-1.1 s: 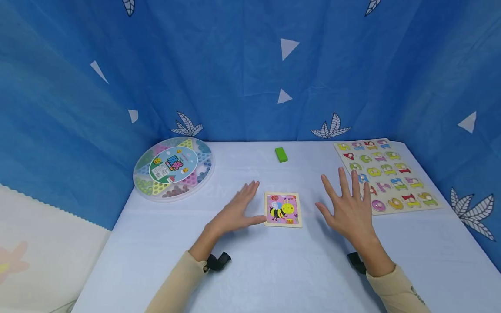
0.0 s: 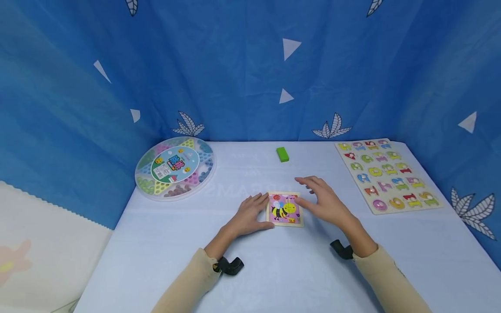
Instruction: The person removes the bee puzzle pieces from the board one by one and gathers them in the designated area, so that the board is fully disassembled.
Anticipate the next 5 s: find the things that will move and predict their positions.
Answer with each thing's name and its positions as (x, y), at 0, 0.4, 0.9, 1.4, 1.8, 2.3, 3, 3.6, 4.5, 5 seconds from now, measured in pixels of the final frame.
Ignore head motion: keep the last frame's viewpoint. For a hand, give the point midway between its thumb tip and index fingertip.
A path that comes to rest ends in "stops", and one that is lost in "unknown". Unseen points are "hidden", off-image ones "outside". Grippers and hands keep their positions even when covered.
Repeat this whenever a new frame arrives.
right hand: (295, 190) (281, 197) (276, 201) stops

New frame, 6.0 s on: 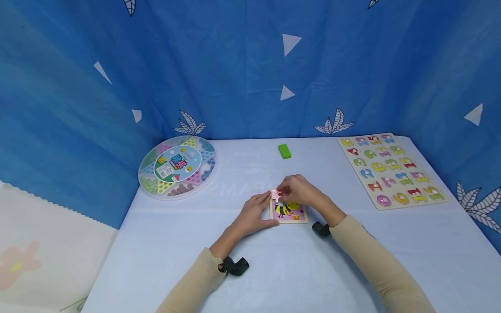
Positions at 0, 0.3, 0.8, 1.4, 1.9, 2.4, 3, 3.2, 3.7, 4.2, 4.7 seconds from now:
pink jigsaw corner piece with red flower: (277, 194) (284, 193) (302, 193) (314, 195) (317, 195) (316, 195) (316, 195) (316, 195) hidden hidden hidden
right hand: (277, 198) (282, 197) (303, 196) (316, 198) (318, 198) (318, 198) (314, 198) (308, 198) (293, 197) (286, 199) (286, 200)

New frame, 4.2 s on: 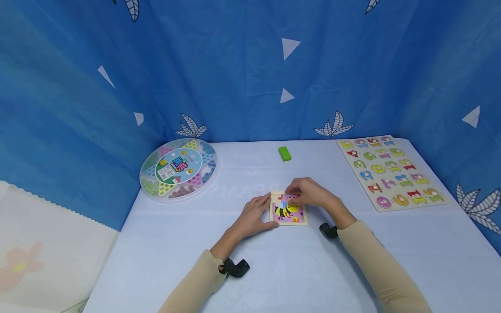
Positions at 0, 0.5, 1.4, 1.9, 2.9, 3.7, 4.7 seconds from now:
pink jigsaw edge piece with wing tip: (287, 198) (287, 199) (287, 198) (287, 197) (285, 197) (290, 196) (319, 196)
right hand: (286, 200) (286, 202) (286, 202) (287, 200) (287, 201) (289, 200) (321, 200)

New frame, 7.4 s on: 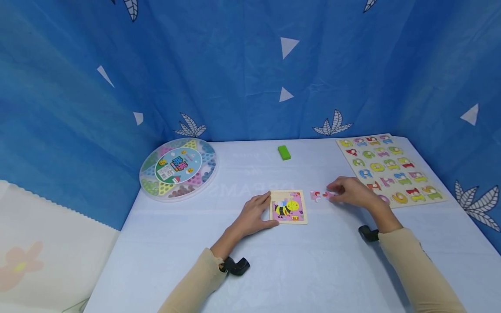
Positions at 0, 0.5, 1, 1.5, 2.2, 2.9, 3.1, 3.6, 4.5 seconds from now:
right hand: (330, 196) (312, 195) (296, 198) stops

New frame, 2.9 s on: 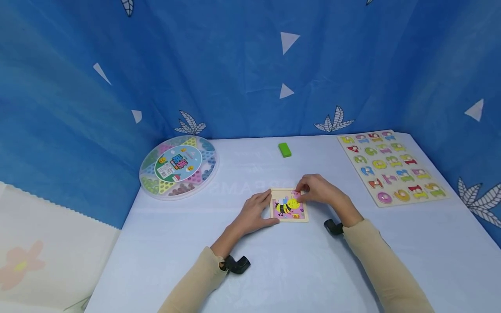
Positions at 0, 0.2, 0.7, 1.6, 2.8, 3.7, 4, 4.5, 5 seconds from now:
pink jigsaw corner piece with yellow tab: (297, 195) (297, 195) (296, 195) (297, 195) (317, 195) (344, 193) (348, 193) stops
right hand: (296, 198) (296, 197) (295, 197) (297, 198) (318, 198) (345, 195) (349, 196) stops

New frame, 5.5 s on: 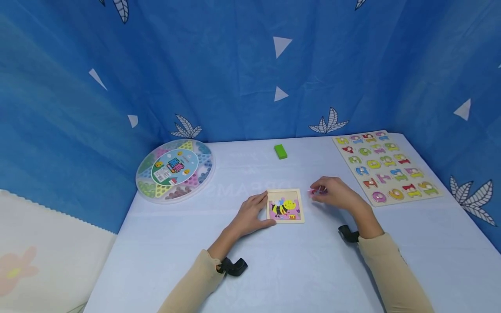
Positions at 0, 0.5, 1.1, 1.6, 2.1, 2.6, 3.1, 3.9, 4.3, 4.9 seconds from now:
jigsaw piece with bee tail stripes: (276, 206) (276, 206) (276, 206) (276, 205) (276, 205) (276, 205) (277, 204) (276, 205) (280, 203) (300, 204)
right hand: (313, 196) (279, 202) (275, 208) (274, 208) (275, 209) (275, 208) (275, 207) (274, 207) (278, 206) (300, 208)

